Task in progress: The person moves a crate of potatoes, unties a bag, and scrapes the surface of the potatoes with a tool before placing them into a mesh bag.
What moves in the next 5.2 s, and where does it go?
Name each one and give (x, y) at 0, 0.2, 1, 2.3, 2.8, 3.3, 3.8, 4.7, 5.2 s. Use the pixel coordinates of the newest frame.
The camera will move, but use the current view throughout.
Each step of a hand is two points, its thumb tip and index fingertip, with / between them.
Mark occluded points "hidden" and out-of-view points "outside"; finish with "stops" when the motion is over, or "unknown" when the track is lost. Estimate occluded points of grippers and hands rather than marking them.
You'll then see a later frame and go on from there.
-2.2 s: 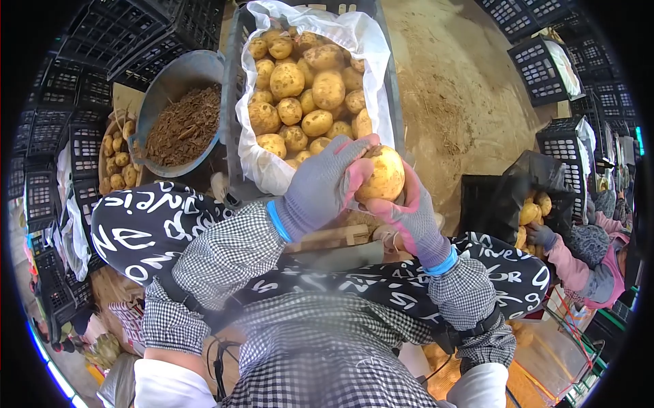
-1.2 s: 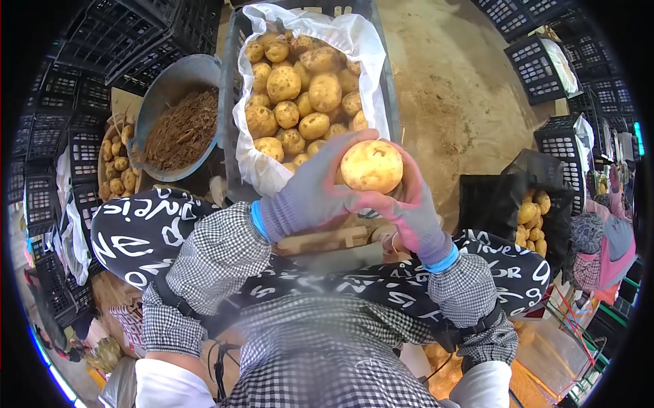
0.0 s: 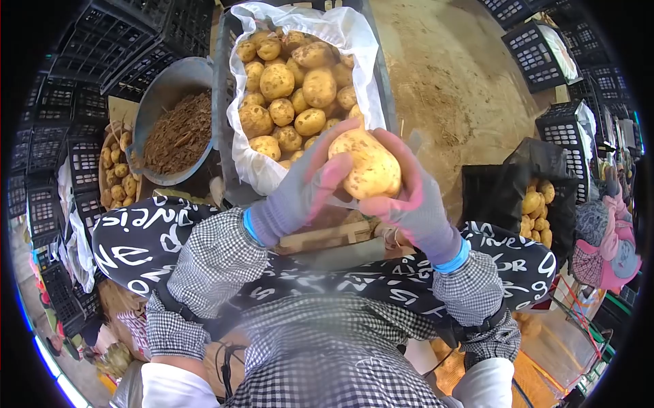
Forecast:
round yellow potato: (366, 165) (363, 169) (374, 162) (371, 171) (563, 210) hidden hidden hidden hidden
small oval yellow potato: (310, 121) (310, 121) (310, 121) (310, 121) (314, 120) (369, 157) (382, 176) (451, 159) (462, 145)
large mud-spotted potato: (264, 148) (264, 148) (264, 148) (264, 148) (264, 148) (264, 148) (264, 148) (264, 148) (281, 141)
small scraper with green cord: (413, 142) (414, 147) (429, 144) (423, 150) (547, 216) (445, 168) (400, 210) (447, 199) (454, 187)
left hand: (350, 160)/(358, 125) (337, 148)/(360, 144) (354, 158)/(356, 126) (356, 168)/(359, 141) (314, 131)/(307, 113) (372, 184)/(371, 134) (363, 166)/(378, 148) (281, 188)/(278, 176) (261, 166)/(270, 145)
right hand: (368, 206)/(377, 135) (350, 209)/(380, 138) (369, 191)/(389, 131) (371, 197)/(387, 142) (557, 201)/(558, 193) (434, 180)/(413, 161) (410, 181)/(385, 154) (488, 163)/(444, 146) (498, 149)/(458, 131)

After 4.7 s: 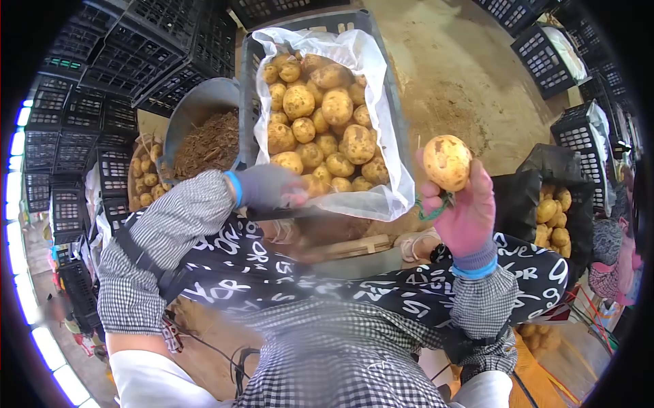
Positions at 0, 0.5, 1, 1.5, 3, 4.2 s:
small oval yellow potato: (448, 162) (456, 147) hidden hidden hidden hidden
large mud-spotted potato: (286, 163) (301, 158) (321, 151) (349, 141) (373, 186) (376, 171)
small scraper with green cord: (446, 199) (450, 187) hidden hidden hidden (423, 164)
left hand: (300, 196)/(299, 186) (284, 177)/(291, 159) (310, 154)/(324, 134) (342, 153)/(355, 119) (361, 157)/(382, 173) (379, 191)/(377, 142)
right hand: (481, 162)/(441, 150) (489, 147)/(452, 135) unknown

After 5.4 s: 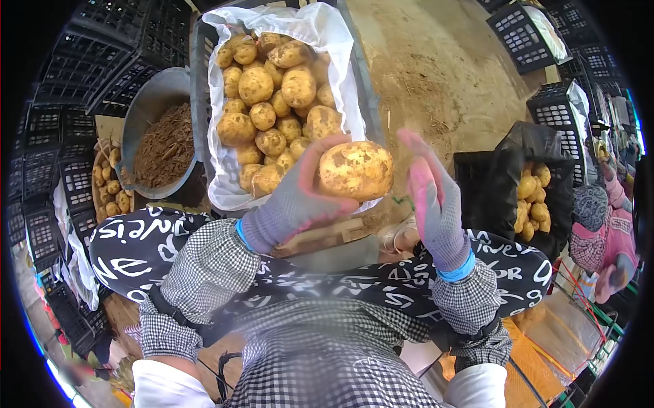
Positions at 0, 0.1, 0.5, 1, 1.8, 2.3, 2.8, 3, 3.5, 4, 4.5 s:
large mud-spotted potato: (355, 170) (356, 171) (349, 169) (352, 172) (572, 187) hidden hidden hidden hidden hidden hidden
yellow potato with brown patches: (268, 178) (268, 178) (268, 178) (268, 178) (277, 164) (283, 155) (399, 231) (384, 201) (362, 186) (348, 183) (352, 177)
small scraper with green cord: hidden hidden hidden (406, 140) (526, 231) (485, 198) (434, 163) (412, 150) hidden hidden hidden
left hand: (357, 209)/(349, 140) (359, 211)/(350, 141) (357, 206)/(345, 143) (359, 208)/(350, 145) (253, 181)/(266, 154) (278, 172)/(282, 144) (376, 178)/(383, 158) (376, 181)/(372, 154) (347, 164)/(351, 156) (336, 168)/(335, 153) (345, 168)/(338, 139)
right hand: (414, 172)/(420, 135) (413, 173)/(416, 136) (372, 195)/(368, 161) (414, 161)/(414, 132) (592, 208)/(574, 177) unknown

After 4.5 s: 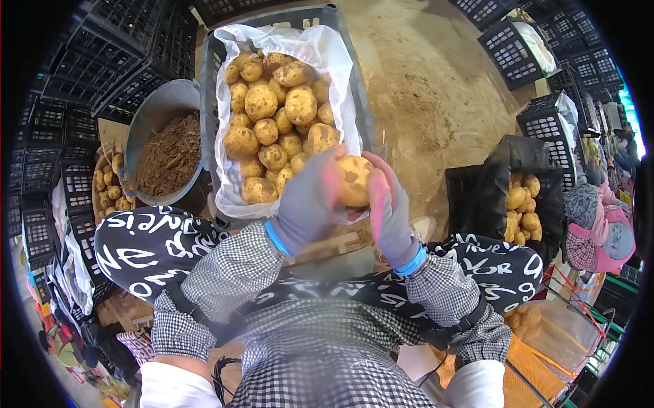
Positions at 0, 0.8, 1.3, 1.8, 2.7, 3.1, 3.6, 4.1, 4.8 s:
yellow potato with brown patches: (353, 181) (360, 173) (352, 173) (346, 169) (346, 167) (357, 181) (357, 176) (347, 180) (360, 159)
left hand: (346, 176)/(338, 152) (350, 171)/(349, 149) (339, 167)/(349, 153) (343, 173)/(335, 147) (355, 199)/(331, 142) (357, 205)/(350, 150) (356, 209)/(353, 142) (352, 190)/(336, 148) (344, 177)/(334, 133)
right hand: (381, 174)/(365, 161) (398, 155)/(379, 148) (373, 171)/(377, 146) (368, 162)/(360, 155) (377, 166)/(366, 143) (376, 172)/(366, 152) (375, 162)/(361, 152) (363, 177)/(355, 155) (362, 170)/(377, 131)

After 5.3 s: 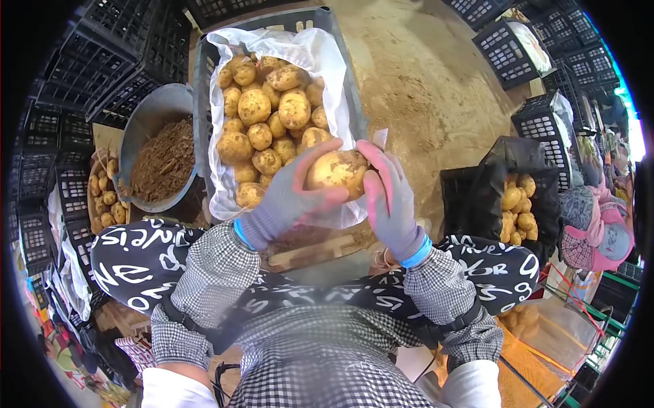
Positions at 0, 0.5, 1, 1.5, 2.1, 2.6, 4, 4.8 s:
yellow potato with brown patches: (338, 174) (343, 176) (344, 181) (347, 180) (342, 176) (336, 187) (527, 209) hidden
round speckled yellow potato: (253, 106) (253, 106) (253, 106) (253, 106) (253, 106) (253, 106) (254, 104) (358, 194)
small scraper with green cord: (379, 139) (375, 139) (377, 141) (381, 141) (388, 142) (362, 151) (501, 211) (389, 159)
left hand: (345, 194)/(339, 144) (353, 204)/(335, 142) (355, 215)/(342, 150) (353, 213)/(343, 152) (345, 188)/(339, 151) (317, 166)/(334, 159) (269, 117)/(244, 93) (365, 217)/(350, 158)
right hand: (366, 179)/(367, 146) (351, 183)/(361, 151) (383, 164)/(369, 154) (366, 180)/(363, 159) (362, 183)/(367, 155) (329, 217)/(350, 157) (523, 203)/(526, 196) (350, 222)/(371, 166)

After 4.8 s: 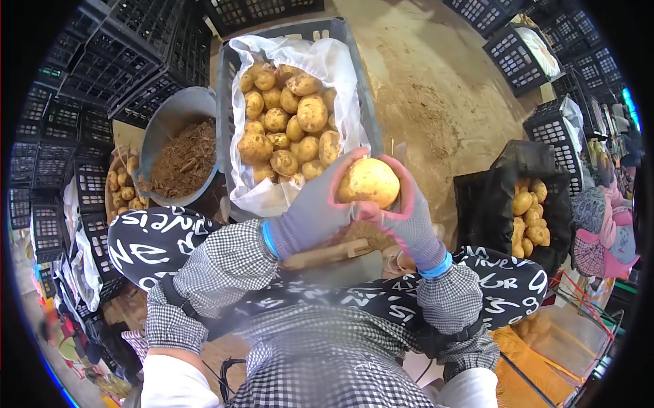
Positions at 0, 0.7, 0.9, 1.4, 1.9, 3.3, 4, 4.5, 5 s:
round speckled yellow potato: (369, 183) (370, 179) (372, 184) (376, 191) (413, 183) hidden hidden hidden hidden
long oval yellow potato: (312, 113) (312, 113) (312, 113) (312, 113) (312, 113) (367, 190) (363, 199) (363, 186) (362, 185)
small scraper with green cord: (399, 153) (401, 148) (405, 151) (402, 155) hidden (394, 218) (386, 169) (412, 151) (435, 153)
left hand: (375, 202)/(363, 152) (368, 212)/(366, 147) (370, 212)/(369, 152) (361, 180)/(367, 159) (352, 159)/(347, 145) (364, 186)/(358, 164) (354, 179)/(347, 169) (367, 211)/(360, 154) (369, 204)/(360, 156)
right hand: (362, 210)/(382, 161) (375, 212)/(388, 156) (374, 214)/(393, 157) (379, 218)/(383, 167) (411, 195)/(421, 168) (389, 190)/(376, 177) (381, 200)/(376, 181) (381, 206)/(396, 160) (423, 178)/(424, 157)

